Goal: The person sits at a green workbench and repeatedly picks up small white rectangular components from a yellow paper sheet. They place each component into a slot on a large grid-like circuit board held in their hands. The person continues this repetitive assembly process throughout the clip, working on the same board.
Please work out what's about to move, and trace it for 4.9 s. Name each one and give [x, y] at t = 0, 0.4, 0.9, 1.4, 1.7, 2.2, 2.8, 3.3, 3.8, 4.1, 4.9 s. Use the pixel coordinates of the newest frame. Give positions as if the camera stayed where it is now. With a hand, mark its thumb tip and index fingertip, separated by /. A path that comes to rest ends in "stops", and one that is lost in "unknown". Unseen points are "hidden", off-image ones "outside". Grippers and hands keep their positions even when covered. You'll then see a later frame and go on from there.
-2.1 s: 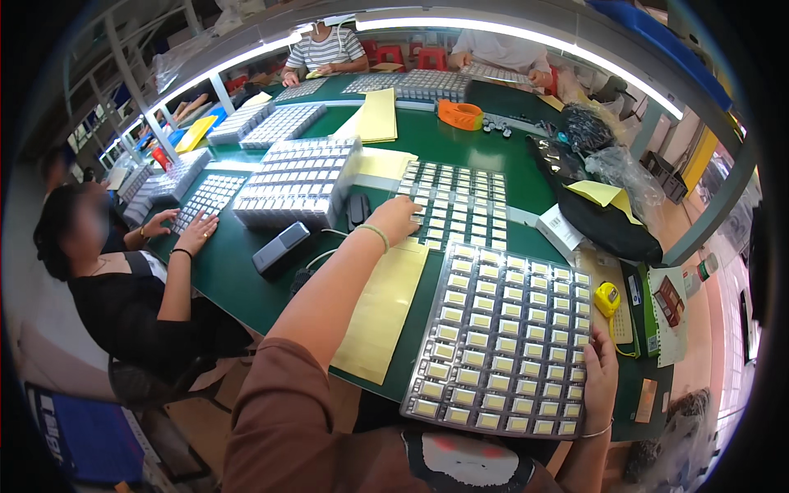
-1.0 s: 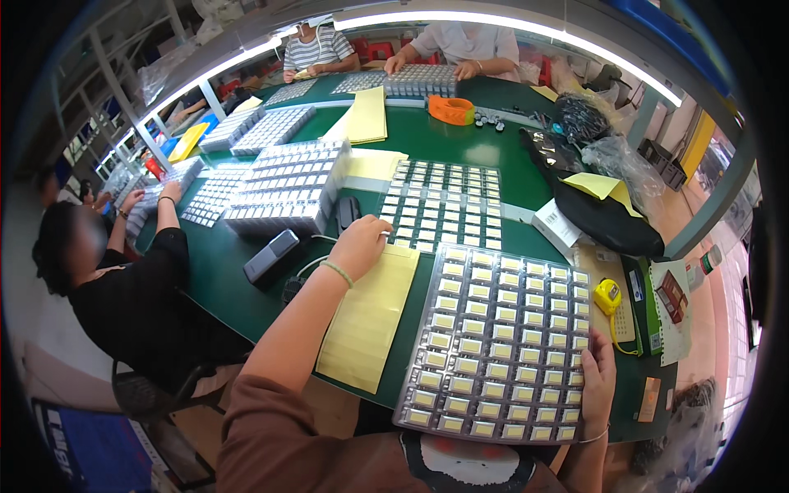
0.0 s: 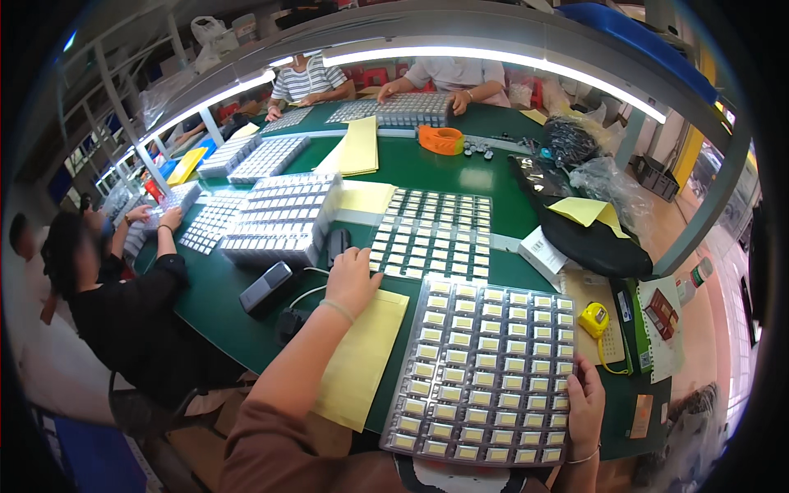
clear tray of yellow-labelled components: [487, 370] [485, 373] [493, 375] [493, 376] [494, 373] [485, 301] [431, 201] [437, 232] stops
left hand: [383, 278]/[371, 256] [425, 337]/[416, 307] [420, 327]/[416, 293] [424, 341]/[416, 285] [417, 340]/[406, 282] [388, 249]/[378, 197] [377, 177]/[371, 149] [388, 206]/[385, 184] [385, 214]/[386, 196] stops
right hand: [571, 380]/[574, 355] [564, 389]/[582, 353] [579, 376]/[589, 340] [584, 367]/[586, 335] [584, 362]/[585, 333] [577, 286]/[569, 262] [500, 190]/[499, 180] [493, 223]/[498, 211] [497, 232]/[500, 217] [500, 233]/[500, 222] [503, 236]/[504, 225]

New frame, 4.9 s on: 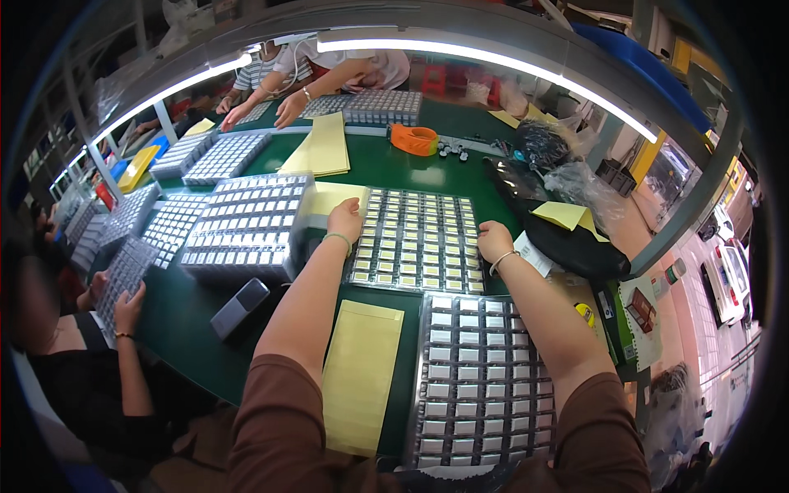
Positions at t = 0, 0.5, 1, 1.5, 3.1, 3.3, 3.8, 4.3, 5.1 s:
yellow sticker sheet: [362, 376] [362, 376] [362, 376] [362, 376] [362, 376] [362, 376] [362, 381] [369, 390] [378, 402]
left hand: [360, 217]/[358, 200] [349, 221]/[351, 206] [421, 254]/[430, 236] [449, 259]/[451, 254] [427, 251]/[430, 252] [397, 254]/[401, 236] [362, 348]/[327, 303] [354, 320]/[353, 305] [357, 333]/[344, 298]
right hand: [480, 239]/[480, 227] [478, 238]/[476, 227] [516, 213]/[511, 202] [582, 356]/[579, 341] [570, 376]/[572, 364] [575, 375]/[576, 364] [590, 371]/[589, 359] [586, 362]/[582, 349] [415, 333]/[417, 325]

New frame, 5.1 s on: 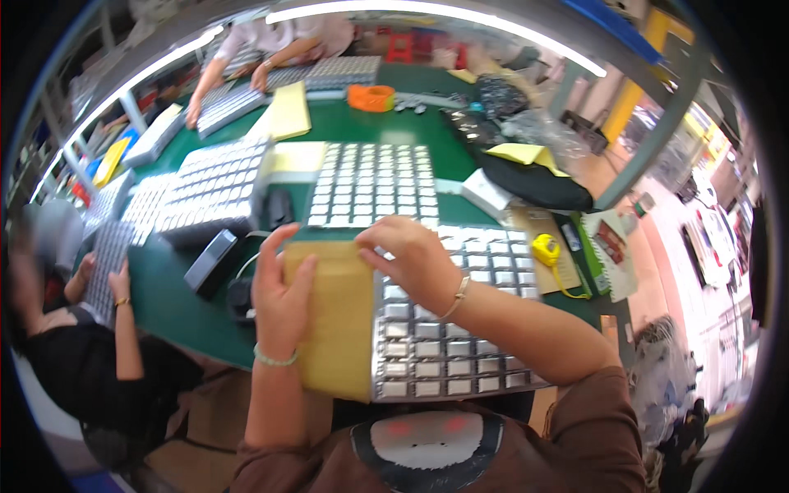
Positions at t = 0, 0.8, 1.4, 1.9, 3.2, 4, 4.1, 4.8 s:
small yellow sticker: hidden hidden hidden [451, 212] [509, 236] [508, 236] [508, 236] [517, 235]
left hand: [313, 260]/[298, 228] [314, 257]/[312, 241] [314, 257]/[314, 243] [320, 259]/[319, 240] [491, 241]/[501, 231] [489, 247]/[506, 240] [489, 248]/[506, 241] [367, 227]/[371, 203]
right hand: [367, 255]/[368, 247] [364, 244]/[368, 238] [367, 252]/[370, 248] [460, 215]/[462, 214] [511, 234]/[514, 238] [510, 236]/[514, 240] [511, 237]/[515, 241] [541, 221]/[537, 220]

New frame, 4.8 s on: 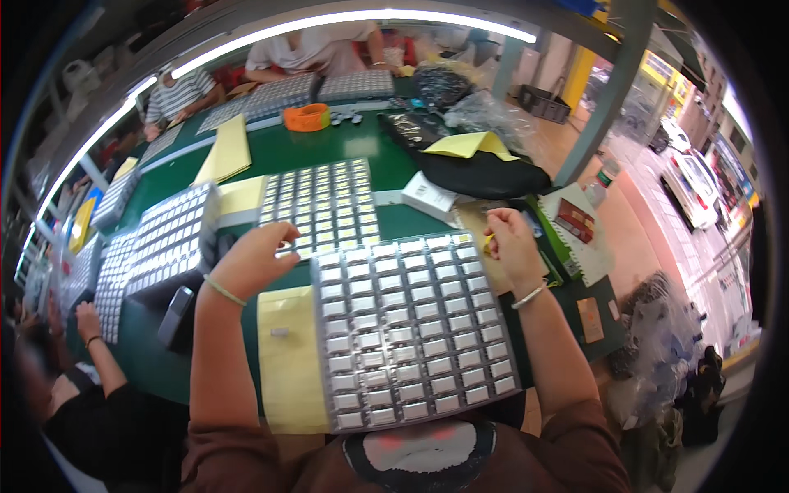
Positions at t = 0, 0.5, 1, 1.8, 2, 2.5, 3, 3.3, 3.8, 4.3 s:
small white rectangular component: [280, 332] [271, 322] [279, 315] [281, 312] [274, 301] [284, 282] [296, 261] [328, 309] [305, 292] [296, 274]
left hand: [301, 264]/[302, 238] [269, 318]/[262, 298] [265, 319]/[262, 315] [274, 316]/[269, 314] [265, 302]/[262, 300] [310, 237]/[308, 236] [284, 267]/[284, 261] [312, 313]/[316, 307] [295, 307]/[294, 298] [291, 286]/[294, 280]
right hand: [488, 215]/[485, 214] [467, 217]/[465, 208] [468, 210]/[467, 202] [540, 259]/[539, 253] [540, 296]/[540, 290] [549, 312]/[549, 306] [533, 306]/[534, 298] [526, 306]/[527, 298] [530, 308]/[531, 303] [533, 309]/[532, 303]

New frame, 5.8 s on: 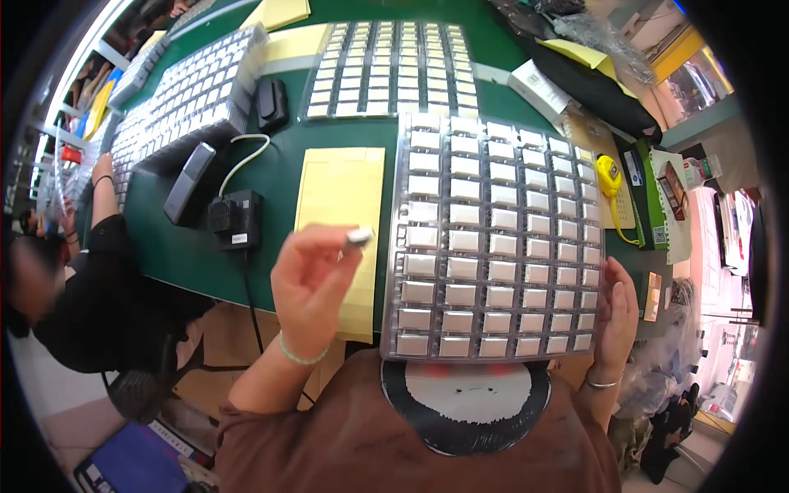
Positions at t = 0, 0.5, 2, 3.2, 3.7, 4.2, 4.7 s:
yellow sticker sheet: [341, 222] [341, 222] [348, 249] [340, 237] [349, 232] [347, 246] [347, 246]
small yellow sticker: hidden hidden hidden hidden [394, 97] [581, 150] [545, 141]
left hand: [351, 255]/[345, 238] [352, 262]/[351, 249] [339, 194]/[308, 154] [311, 146]/[304, 131] [318, 151]/[307, 132] [346, 170]/[327, 113] [527, 168]/[535, 147]
right hand: [622, 282]/[611, 260] [611, 292]/[607, 269] [632, 265]/[630, 238] [382, 146]/[365, 128] [407, 100]/[411, 93] [588, 147]/[587, 152] [553, 139]/[554, 143]

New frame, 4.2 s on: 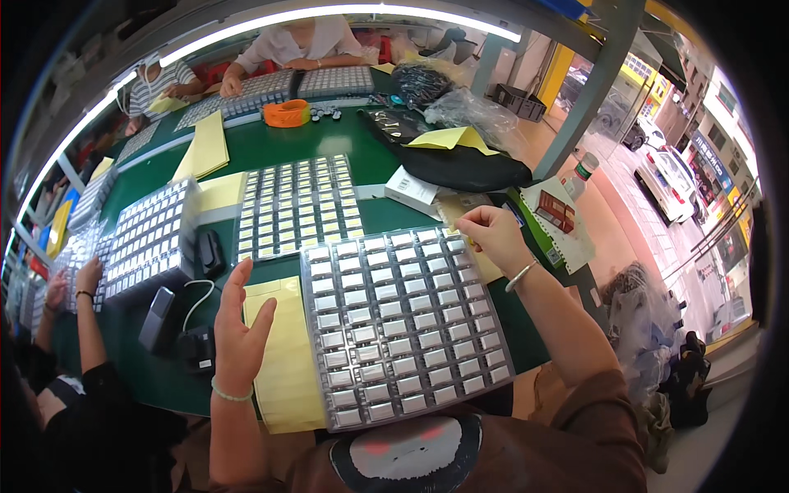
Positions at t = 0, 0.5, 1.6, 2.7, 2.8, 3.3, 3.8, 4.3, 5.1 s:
yellow sticker sheet: [285, 355] [285, 355] [285, 355] [283, 365] [283, 365] [284, 369] [275, 370] [279, 363] [279, 363]
small yellow sticker: [452, 227] [423, 232] [422, 234] hidden hidden hidden hidden hidden hidden
small yellow sticker: hidden hidden hidden hidden hidden hidden hidden [408, 222] [400, 238]
left hand: [271, 302]/[251, 261] [406, 262]/[411, 242] [409, 254]/[421, 239] [267, 290]/[272, 265] [268, 289]/[272, 263] [269, 287]/[273, 255] [268, 282]/[269, 253] [331, 258]/[346, 236] [377, 255]/[395, 222]
right hand: [456, 222]/[459, 226] [429, 228]/[433, 230] [428, 234]/[436, 233] [302, 275]/[302, 275] [297, 278]/[298, 278] [300, 295]/[299, 291] [260, 285]/[262, 280] [409, 217]/[416, 221] [405, 233]/[412, 238]

